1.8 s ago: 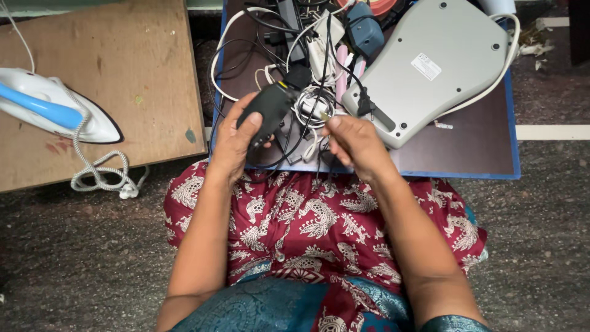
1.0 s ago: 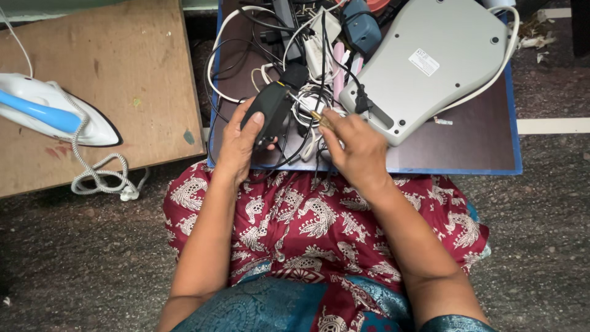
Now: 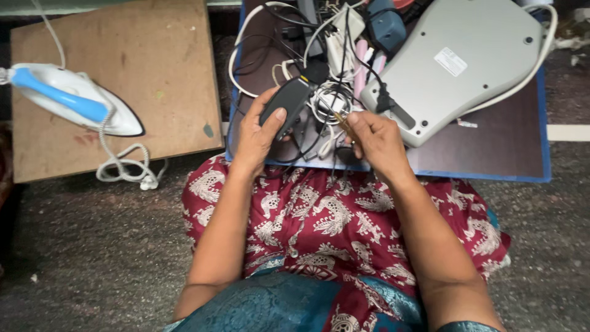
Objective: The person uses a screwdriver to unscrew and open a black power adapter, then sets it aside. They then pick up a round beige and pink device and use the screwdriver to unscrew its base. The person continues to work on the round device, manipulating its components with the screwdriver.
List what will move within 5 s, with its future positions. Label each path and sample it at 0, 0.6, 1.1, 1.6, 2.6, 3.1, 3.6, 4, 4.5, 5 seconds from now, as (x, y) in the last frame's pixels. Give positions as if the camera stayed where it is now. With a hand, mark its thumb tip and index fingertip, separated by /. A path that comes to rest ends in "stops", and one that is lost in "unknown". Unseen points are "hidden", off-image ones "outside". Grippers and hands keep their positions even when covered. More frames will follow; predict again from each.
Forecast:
yellow-handled screwdriver: (340, 120) (305, 142) (307, 147) (308, 149) (311, 140) (308, 139) (308, 138) (312, 144) (311, 148) (364, 95)
black power adapter with red and blue sticker: (286, 106) (280, 98) (278, 99) (279, 94) (272, 93) (270, 92) (270, 93) (273, 94) (274, 100) (260, 74)
left hand: (283, 111)/(279, 90) (262, 95)/(273, 89) (273, 102)/(271, 88) (271, 100)/(271, 87) (247, 92)/(266, 91) (244, 92)/(267, 92) (248, 92)/(265, 90) (260, 96)/(266, 86) (261, 98)/(265, 90) (251, 85)/(251, 67)
right hand: (346, 111)/(339, 123) (314, 153)/(313, 140) (315, 147)/(309, 150) (313, 137)/(306, 153) (315, 150)/(313, 135) (315, 148)/(303, 130) (320, 153)/(309, 138) (314, 150)/(319, 139) (311, 154)/(318, 144) (363, 112)/(358, 97)

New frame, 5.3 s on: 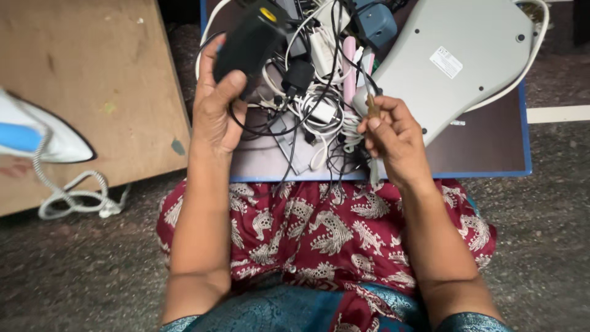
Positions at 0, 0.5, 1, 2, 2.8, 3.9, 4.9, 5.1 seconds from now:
yellow-handled screwdriver: (371, 101) (354, 112) (356, 111) (327, 117) (452, 83) (427, 99) (378, 127) (357, 133)
black power adapter with red and blue sticker: (249, 44) (312, 119) (332, 103) (277, 124) (246, 29) (259, 57) stops
small black charger with cable: (298, 76) (298, 76) (298, 76) (298, 76) (298, 76) (303, 73) (349, 116) (328, 119)
left hand: (240, 79)/(223, 39) (302, 148)/(307, 100) (288, 108)/(284, 81) (259, 100)/(282, 91) (257, 61)/(223, 14) (313, 92)/(293, 52) (335, 139)/(328, 111) (330, 118)/(332, 96)
right hand: (373, 117)/(372, 102) (356, 113)/(342, 91) (330, 132)/(357, 105) (340, 135)/(332, 112) (449, 99)/(455, 85) (430, 107)/(420, 88) (361, 135)/(354, 129) (338, 140)/(336, 136)

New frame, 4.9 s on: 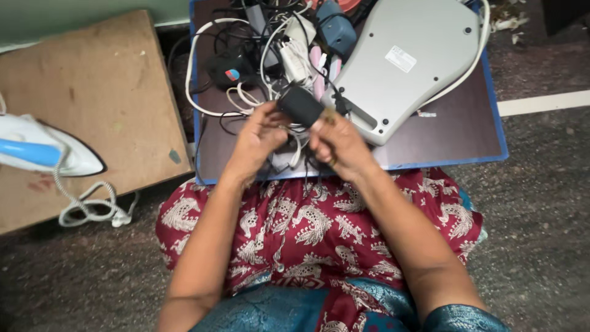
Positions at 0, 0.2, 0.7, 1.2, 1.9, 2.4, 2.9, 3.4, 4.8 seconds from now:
yellow-handled screwdriver: (329, 115) (316, 123) (312, 112) (299, 126) (304, 108) (349, 93) (399, 77) (466, 71) (439, 82)
small black charger with cable: (301, 106) (286, 110) (282, 103) (276, 101) (241, 93) (240, 91) (253, 99) (266, 106) (283, 128)
left hand: (287, 125)/(283, 103) (282, 108)/(287, 91) (284, 107)/(293, 91) (284, 107)/(284, 87) (261, 95)/(255, 81) (263, 99)/(248, 75) (269, 104)/(246, 74) (281, 104)/(254, 93) (326, 92)/(316, 93)
right hand: (313, 123)/(310, 118) (299, 130)/(299, 128) (299, 114)/(298, 124) (289, 123)/(298, 121) (302, 120)/(291, 96) (314, 109)/(305, 84) (398, 103)/(407, 68) (462, 104)/(478, 72) (448, 93)/(450, 76)

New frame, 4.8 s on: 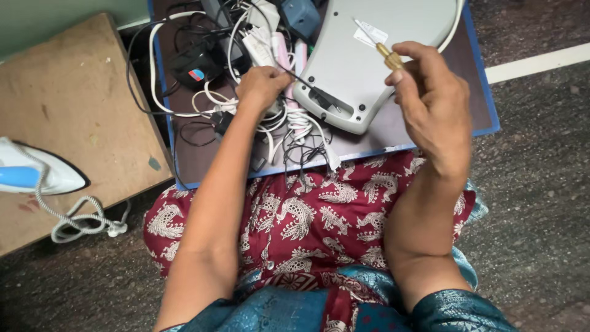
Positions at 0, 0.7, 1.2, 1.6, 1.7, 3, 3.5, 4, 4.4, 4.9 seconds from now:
yellow-handled screwdriver: (387, 55) (341, 50) (315, 52) (421, 56) (442, 54) (376, 19) (373, 11) (371, 16) (370, 21) (370, 15)
pink hair straightener: (286, 57) (247, 47) (300, 97) (404, 43) (426, 34) (293, 102) stops
black plug with cord: (322, 99) (276, 104) (280, 112) (283, 117) (282, 124) (264, 169) stops
left hand: (291, 78)/(283, 81) (240, 42)/(251, 36) (288, 95)/(290, 47) (230, 52)/(250, 86) (244, 62)/(230, 93) (268, 15)/(246, 14) unknown
right hand: (397, 67)/(399, 48) (348, 77)/(332, 58) (306, 81)/(306, 70) (427, 35)/(425, 31) (463, 29)/(450, 22) (372, 49)/(366, 31) (369, 44)/(363, 29) (367, 44)/(359, 30) (369, 49)/(359, 37) (369, 44)/(359, 33)

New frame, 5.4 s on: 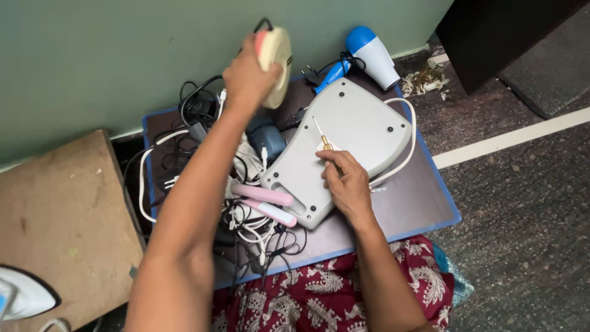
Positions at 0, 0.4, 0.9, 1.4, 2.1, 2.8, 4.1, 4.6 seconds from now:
yellow-handled screwdriver: (326, 144) (331, 159) (265, 220) (251, 224) (241, 244) (245, 235) (244, 246) (244, 242)
round beige and pink extension reel: (272, 66) (131, 229) (116, 257) (115, 241) (114, 239) (142, 227) (157, 225) (165, 224)
left hand: (274, 68)/(251, 38) (126, 193)/(144, 153) (151, 218)/(166, 200) (138, 215)/(165, 197) (145, 217)/(165, 196) (163, 227)/(160, 199) (140, 256)/(127, 211) (152, 261)/(130, 222)
right hand: (328, 164)/(319, 155) (332, 176)/(335, 154) (272, 231)/(271, 212) (258, 235)/(258, 216) (251, 256)/(247, 244) (251, 244)/(257, 241) (242, 259)/(250, 243) (244, 245)/(243, 246)

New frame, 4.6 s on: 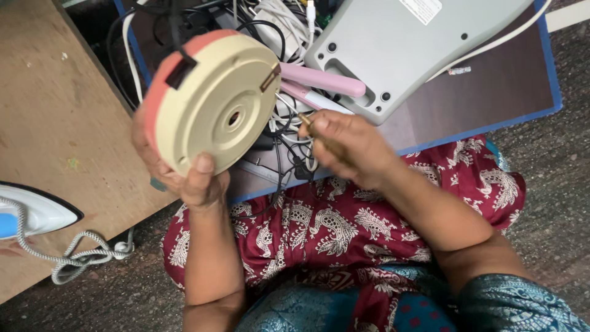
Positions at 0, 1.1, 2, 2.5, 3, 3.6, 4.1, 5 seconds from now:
yellow-handled screwdriver: (311, 125) (279, 156) (281, 161) (283, 146) (283, 159) (327, 112) (324, 108) (325, 107)
round beige and pink extension reel: (216, 104) (216, 87) (228, 91) (229, 90) (228, 88) (221, 107) (232, 103) (231, 102)
left hand: (201, 158)/(147, 101) (195, 115)/(164, 73) (232, 124)/(181, 90) (231, 117)/(184, 84) (216, 113)/(178, 76) (179, 121)/(181, 58) (199, 121)/(181, 66) (212, 135)/(175, 82)
right hand: (313, 129)/(306, 130) (304, 173)/(279, 158) (286, 167)/(288, 159) (294, 159)/(297, 147) (284, 167)/(282, 153) (335, 124)/(334, 105) (337, 118)/(330, 105) (330, 117)/(332, 102)

